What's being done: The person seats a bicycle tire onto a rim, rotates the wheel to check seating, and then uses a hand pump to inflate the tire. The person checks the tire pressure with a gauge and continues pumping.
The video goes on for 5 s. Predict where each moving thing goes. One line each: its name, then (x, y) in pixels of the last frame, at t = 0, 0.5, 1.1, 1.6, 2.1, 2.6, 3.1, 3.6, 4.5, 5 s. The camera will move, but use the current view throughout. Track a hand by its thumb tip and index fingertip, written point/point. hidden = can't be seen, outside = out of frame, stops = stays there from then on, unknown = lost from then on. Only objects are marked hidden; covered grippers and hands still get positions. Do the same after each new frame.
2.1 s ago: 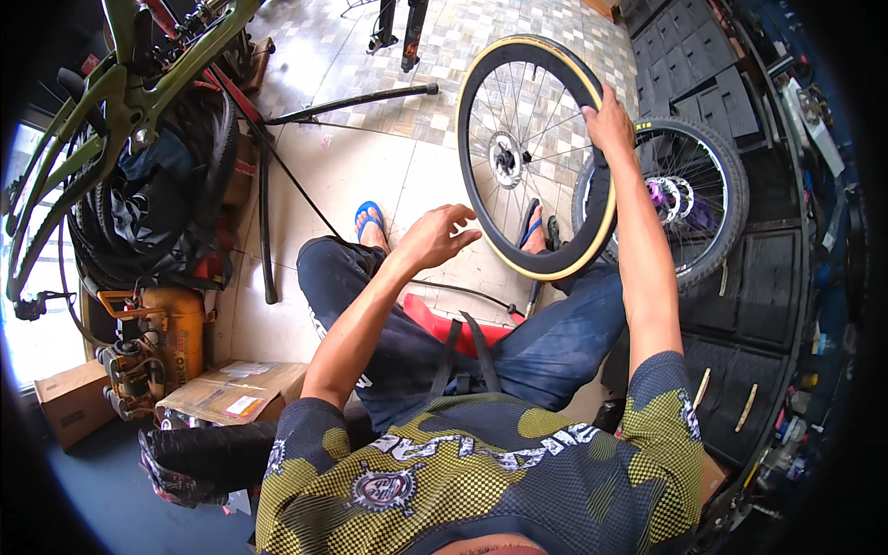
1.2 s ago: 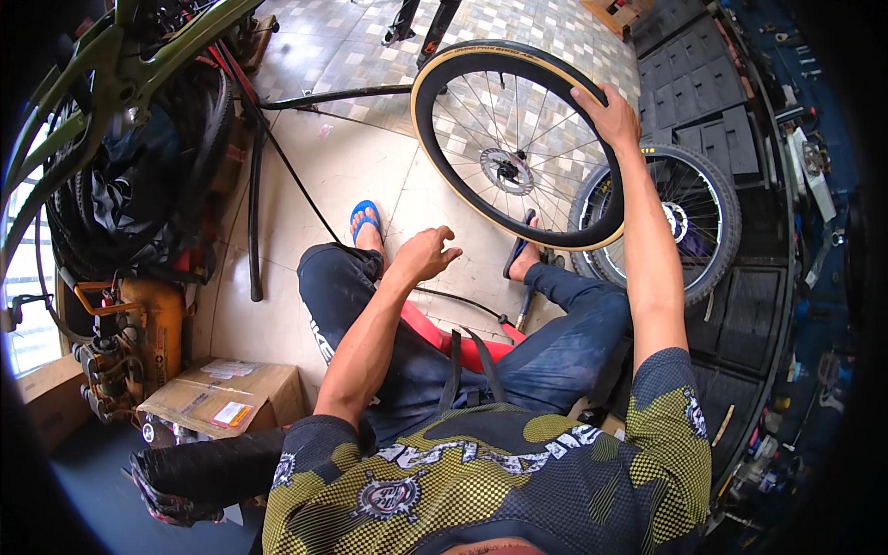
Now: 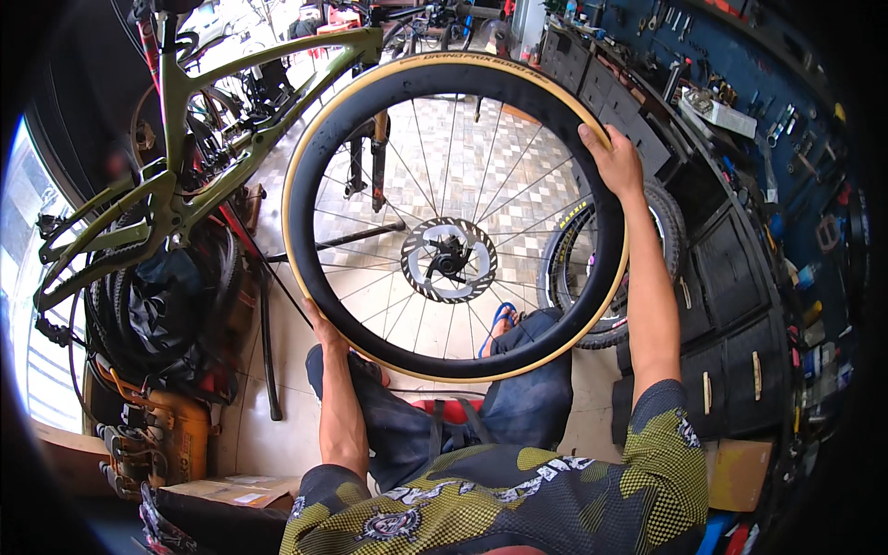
black road wheel with tan-wall tire: (455, 222) (451, 221) (446, 216) (445, 213) (440, 220) (440, 224) (442, 219) (459, 218) (480, 237) (491, 296)
left hand: (303, 299)/(325, 293) (304, 298)/(323, 293) (298, 304)/(317, 298) (296, 305)/(321, 305) (295, 309)/(323, 310) (293, 312)/(323, 311) (291, 310)/(317, 308) (295, 306)/(315, 301) (302, 268)/(320, 273) (309, 285)/(329, 295)
right hand: (580, 128)/(594, 141) (578, 133)/(594, 143) (583, 140)/(601, 144) (592, 151)/(614, 146) (598, 187)/(635, 167) (599, 197)/(637, 174) (616, 158)/(618, 157) (646, 152)/(605, 150) (613, 162)/(609, 158) (618, 189)/(609, 197)

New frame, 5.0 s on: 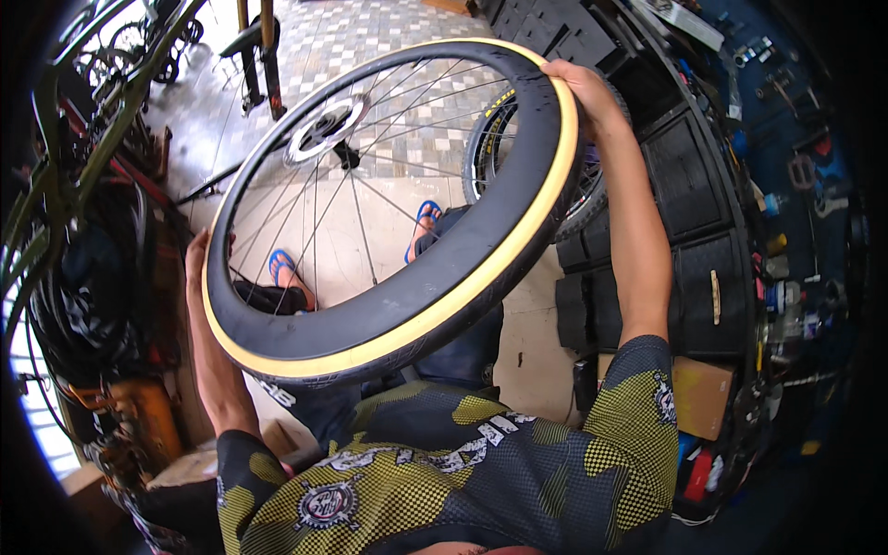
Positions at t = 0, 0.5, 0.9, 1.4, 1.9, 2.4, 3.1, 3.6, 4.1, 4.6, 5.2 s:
black road wheel with tan-wall tire: (388, 201) (378, 206) (378, 209) (387, 211) (380, 204) (376, 146) (361, 130) (325, 107) (318, 109) (311, 111) (311, 120)
left hand: (204, 226)/(227, 231) (187, 216)/(206, 210) (191, 216)/(210, 209) (195, 229)/(213, 226) (192, 240)/(207, 242) (198, 215)/(212, 222) (210, 221)/(224, 217) (195, 232)/(206, 229) (195, 235)/(205, 233) (189, 239)/(199, 233) (189, 251)/(198, 241)
right hand: (541, 65)/(529, 75) (556, 76)/(544, 81) (558, 82)/(542, 81) (547, 81)/(531, 73) (534, 88)/(523, 62) (569, 89)/(559, 40) (561, 144)/(562, 68) (550, 161)/(558, 77) (560, 166)/(568, 91) (557, 166)/(564, 109) (552, 139)/(560, 112)

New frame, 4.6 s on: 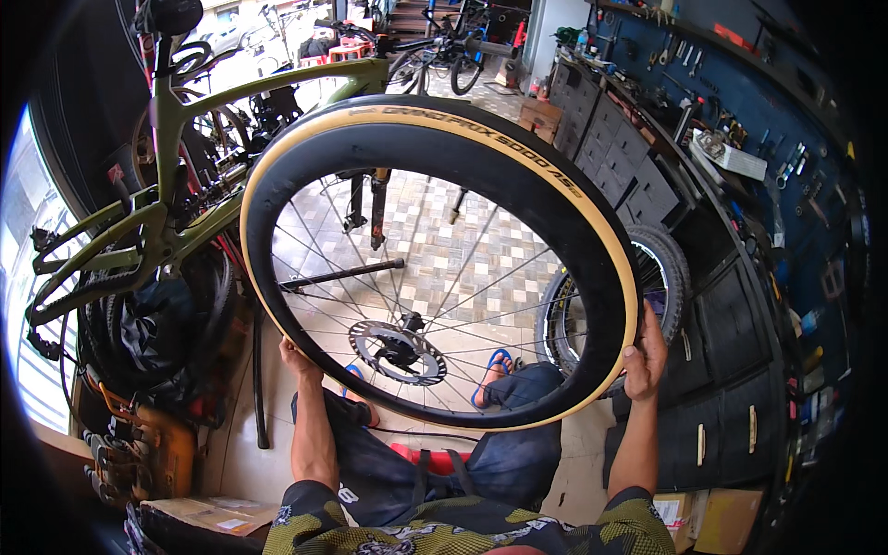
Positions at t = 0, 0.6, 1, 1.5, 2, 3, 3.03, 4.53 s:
black road wheel with tan-wall tire: (437, 271) (435, 277) (430, 288) (432, 301) (433, 305) (418, 310) (417, 310) (419, 287)
left hand: (284, 332)/(296, 331) (282, 343)/(294, 338) (277, 351)/(287, 348) (270, 348)/(283, 345) (270, 347)/(282, 345) (273, 350)/(285, 356) (271, 350)/(284, 356) (275, 341)/(292, 351)
right hand: (630, 349)/(640, 298) (627, 321)/(636, 295) (630, 322)/(635, 302) (626, 333)/(633, 304) (625, 339)/(632, 309) (613, 344)/(628, 319) (613, 345)/(627, 319) (603, 327)/(631, 308)

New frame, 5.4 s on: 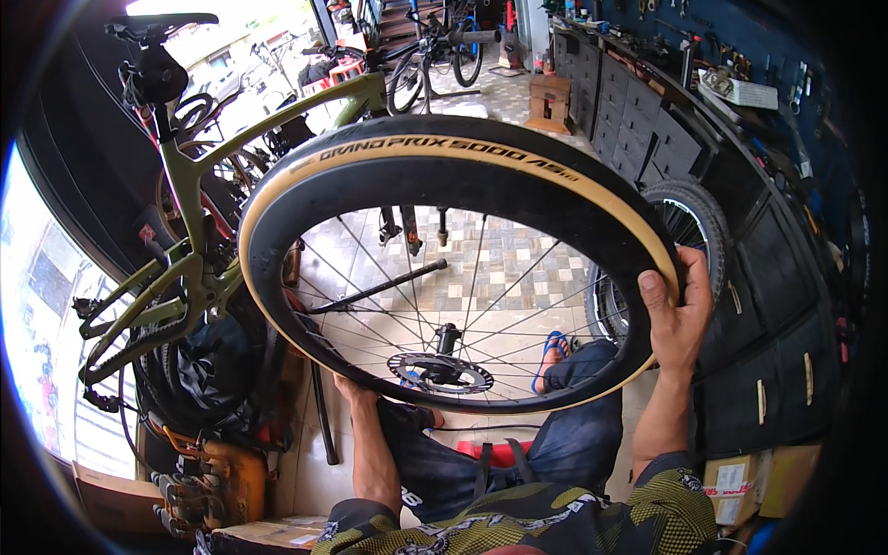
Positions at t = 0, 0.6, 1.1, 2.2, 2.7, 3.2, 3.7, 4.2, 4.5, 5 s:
black road wheel with tan-wall tire: (455, 277) (468, 265) (466, 265) (470, 269) (453, 250) (451, 275) (464, 276) (462, 281) (451, 271) (448, 296)
left hand: (334, 360)/(345, 366) (341, 358)/(349, 361) (340, 358)/(348, 360) (341, 359)/(350, 357) (307, 360)/(326, 345) (285, 368)/(301, 359) (295, 355)/(313, 351) (299, 353)/(315, 353) (293, 345)/(310, 348) (330, 339)/(323, 327)
right hand: (642, 274)/(665, 257) (662, 258)/(677, 246) (664, 258)/(674, 249) (669, 255)/(676, 246) (685, 153)/(688, 141) (680, 217)/(676, 200) (681, 221)/(674, 208) (676, 210)/(670, 201) (653, 225)/(664, 195) (511, 253)/(537, 201)

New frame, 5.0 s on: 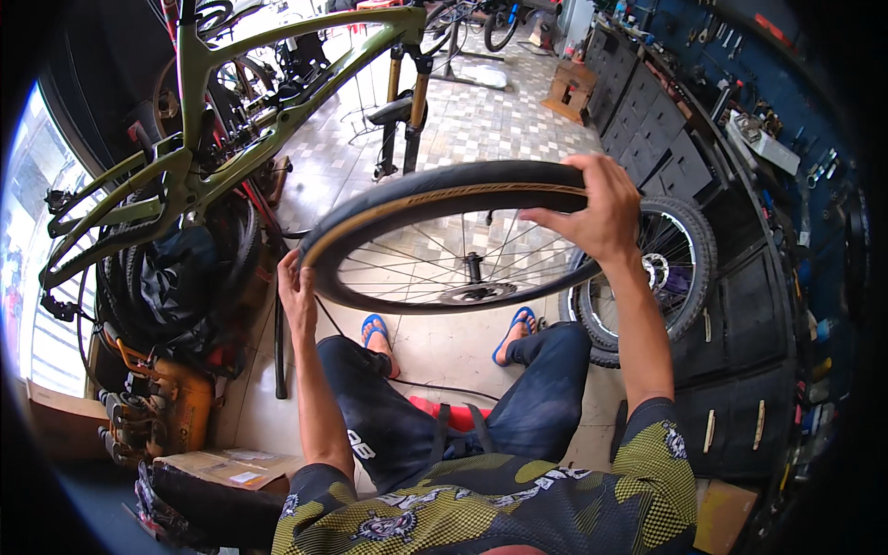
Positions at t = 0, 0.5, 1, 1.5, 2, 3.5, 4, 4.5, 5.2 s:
black road wheel with tan-wall tire: (451, 241) (474, 254) (459, 258) (456, 260) (458, 237) (455, 271) (467, 249) (468, 261) (457, 267)
tire inflator with pressure gauge and hose: hidden hidden hidden hidden (529, 366) (520, 296) (521, 310) (548, 305) (537, 305)
left hand: (310, 264)/(303, 251) (453, 276)/(428, 258) (451, 267)/(429, 263) (431, 253)/(416, 256) (424, 230)/(410, 232) (432, 268)/(417, 263) (466, 272)/(447, 253) (487, 248)/(465, 226) (468, 256)/(451, 234)
right hand: (531, 212)/(571, 168) (471, 240)/(474, 205) (486, 245)/(495, 214) (582, 330)/(596, 322) (527, 381)/(536, 377) (532, 313)/(541, 303) (535, 325)/(540, 310) (546, 320)/(557, 314) (539, 321)/(548, 311)

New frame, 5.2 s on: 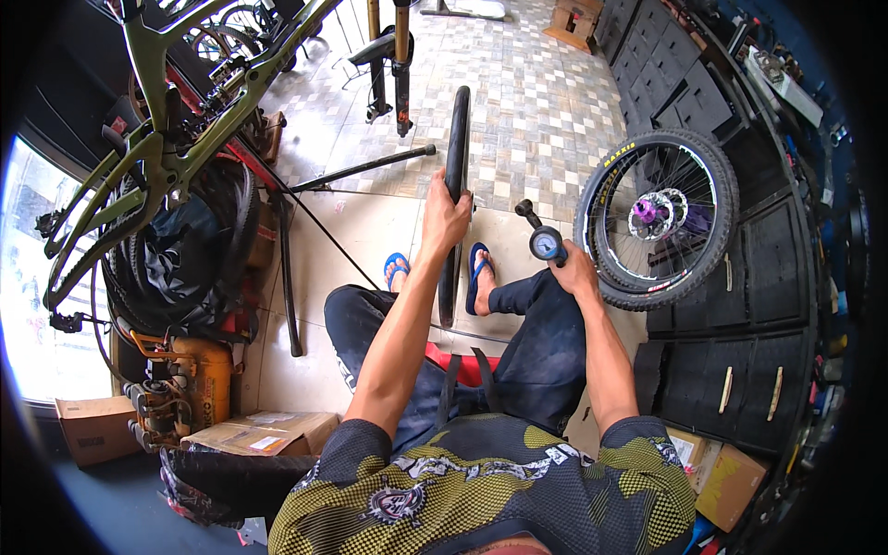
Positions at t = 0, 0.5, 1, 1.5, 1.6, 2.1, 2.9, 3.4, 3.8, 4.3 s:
tire inflator with pressure gauge and hose: (547, 243) (538, 249) (527, 254) (525, 253) (525, 253) (522, 253) (533, 243) stops
left hand: (465, 193)/(446, 171) (449, 204)/(434, 179) (434, 211)/(422, 188) (423, 215)/(410, 191) stops

